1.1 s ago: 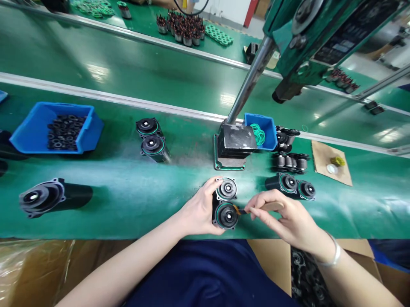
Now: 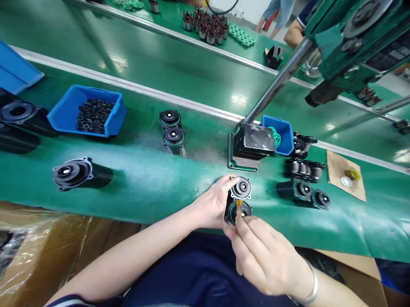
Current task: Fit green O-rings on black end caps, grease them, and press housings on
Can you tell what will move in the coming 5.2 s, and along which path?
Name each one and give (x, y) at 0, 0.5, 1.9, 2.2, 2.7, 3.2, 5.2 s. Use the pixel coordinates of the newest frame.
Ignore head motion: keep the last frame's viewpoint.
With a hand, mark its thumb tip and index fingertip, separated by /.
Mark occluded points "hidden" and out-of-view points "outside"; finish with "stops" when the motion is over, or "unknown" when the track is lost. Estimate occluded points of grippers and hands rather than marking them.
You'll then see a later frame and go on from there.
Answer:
small wooden grease brush: (241, 211) (232, 220) (301, 222) (301, 218) (373, 221) (394, 205) (368, 176)
black cylindrical housing with end cap: (241, 188) (241, 187) hidden (203, 112) stops
black cylindrical housing with end cap: (239, 212) (240, 213) (197, 140) (191, 140) (197, 129) (196, 125) (196, 125)
left hand: (240, 224)/(239, 180) (237, 222)/(239, 179) (201, 150)/(210, 121) (193, 149)/(184, 105) (208, 134)/(209, 112) (267, 193)/(283, 171) unknown
right hand: (236, 242)/(232, 237) (223, 260)/(223, 254) (296, 231)/(290, 222) (297, 227)/(292, 225) (367, 227)/(388, 232) (399, 207)/(383, 197) (375, 170)/(371, 170)

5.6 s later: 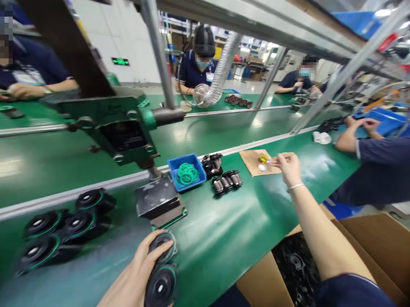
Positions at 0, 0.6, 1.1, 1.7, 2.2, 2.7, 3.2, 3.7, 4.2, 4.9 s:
small wooden grease brush: (274, 160) (169, 221) (151, 228) (173, 230) (158, 253) (149, 255) (164, 276) (159, 265) (175, 253) outside
black cylindrical housing with end cap: (161, 287) (167, 287) (167, 288) (166, 287) (169, 288) (169, 287) (166, 288) (167, 289) (167, 286) (167, 290)
black cylindrical housing with end cap: (163, 247) (164, 250) (164, 249) (162, 251) (161, 253) (159, 257) (159, 253) (159, 253) (161, 251) (159, 256)
left hand: (163, 287)/(173, 241) outside/(149, 238) outside/(145, 239) outside/(146, 237) outside/(146, 240) outside/(147, 238) outside/(147, 238) outside/(151, 239) (183, 300)/(151, 239) (183, 303)/(149, 242)
right hand: (280, 149)/(279, 154) (170, 221)/(176, 215) (150, 232)/(152, 227) (170, 232)/(169, 231) (152, 261)/(157, 253) (148, 263)/(140, 266) (170, 280)/(159, 290) (156, 273)/(161, 268) (170, 265)/(174, 257) outside

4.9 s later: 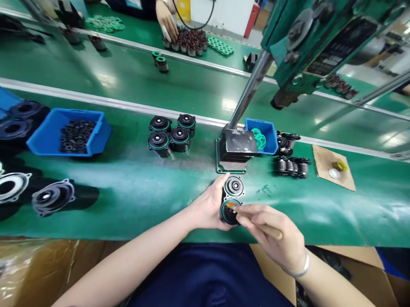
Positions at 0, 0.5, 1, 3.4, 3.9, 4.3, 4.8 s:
small wooden grease brush: (255, 221) (227, 217) (248, 216) hidden hidden hidden (303, 170)
black cylindrical housing with end cap: (231, 211) (229, 210) (231, 211) hidden (198, 140) stops
black cylindrical housing with end cap: (234, 187) (232, 186) (233, 186) hidden (194, 124) stops
black cylindrical housing with end cap: (56, 197) (56, 197) (56, 197) (56, 197) (65, 199) (122, 207) (230, 196)
left hand: (234, 227)/(229, 173) (234, 227)/(228, 174) (235, 227)/(230, 173) (211, 172)/(216, 131) (92, 197)/(33, 178) (145, 211)/(127, 192) (230, 210)/(238, 181)
right hand: (243, 223)/(251, 225) (232, 235)/(226, 237) (256, 246)/(253, 247) unknown

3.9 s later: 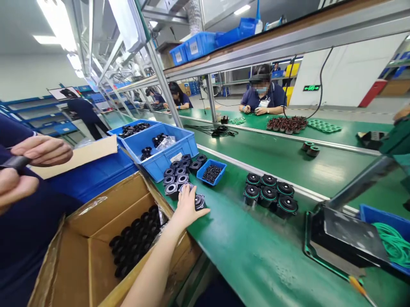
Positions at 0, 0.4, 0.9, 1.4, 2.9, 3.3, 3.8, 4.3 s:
small wooden grease brush: hidden hidden outside outside outside outside outside (383, 290)
black cylindrical housing with end cap: (198, 203) (220, 225) (328, 295) (329, 296) (333, 294) (331, 295) (335, 295) (332, 298)
left hand: (206, 209)/(195, 187) (230, 240)/(226, 217) outside/(343, 280) outside/(327, 265) (305, 279)/(326, 291) (308, 282)/(323, 298) outside/(333, 293) outside/(322, 262)

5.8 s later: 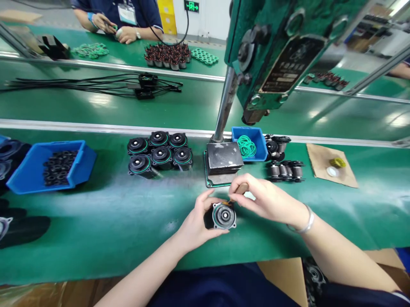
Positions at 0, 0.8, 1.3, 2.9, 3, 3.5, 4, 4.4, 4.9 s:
small wooden grease brush: (238, 193) (252, 230) (228, 245) (295, 170) (299, 153) (263, 129) (293, 135) (290, 190) (266, 199)
black cylindrical housing with end cap: (223, 216) (224, 220) (224, 220) (182, 171) stops
black cylindrical housing with end cap: hidden hidden hidden (61, 239) (89, 234) (216, 216) (219, 212) (225, 213) (223, 214)
green rubber O-ring: (224, 217) (226, 221) (226, 221) (182, 170) stops
green rubber O-ring: hidden hidden hidden hidden hidden hidden (259, 153) (255, 189) (229, 207)
left hand: (228, 233)/(213, 191) (232, 232)/(214, 196) (233, 233)/(215, 195) (88, 229)/(58, 214) (113, 227)/(88, 206) (223, 229)/(213, 192) (222, 227)/(213, 186) (233, 234)/(215, 183) (225, 235)/(221, 189)
right hand: (234, 198)/(233, 194) (241, 231)/(254, 229) (240, 275)/(232, 278) (284, 178)/(277, 174) (278, 166)/(273, 164) (252, 146)/(252, 144) (264, 150)/(277, 151) (262, 200)/(276, 205) (245, 214)/(253, 221)

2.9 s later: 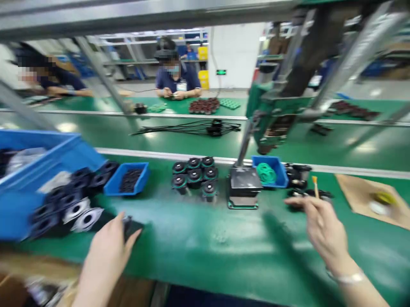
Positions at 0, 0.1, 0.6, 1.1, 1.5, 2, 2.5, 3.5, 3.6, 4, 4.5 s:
small wooden grease brush: (317, 196) (319, 179) (283, 158) (310, 163) (313, 214) (288, 221) (275, 221) (292, 216) (279, 210) (246, 211) (247, 205)
black cylindrical housing with end cap: (129, 228) (144, 229) (239, 235) (242, 232) (248, 234) stops
green rubber O-ring: hidden hidden hidden (279, 178) (277, 211) (252, 225) (248, 235) stops
left hand: (144, 224)/(131, 209) (158, 228)/(146, 207) (246, 252)/(237, 209) (246, 249)/(237, 204) (256, 259)/(239, 202) (249, 255)/(244, 208) (240, 231)/(243, 233) (253, 256)/(240, 207) stops
right hand: (307, 203)/(299, 199) (299, 191)/(294, 189) (273, 172)/(273, 170) (284, 175)/(297, 177) (285, 223)/(299, 229) (267, 234)/(276, 242) (259, 248)/(266, 241) (303, 225)/(280, 211) (289, 215)/(273, 211) (247, 209)/(251, 206) (243, 210)/(246, 207)

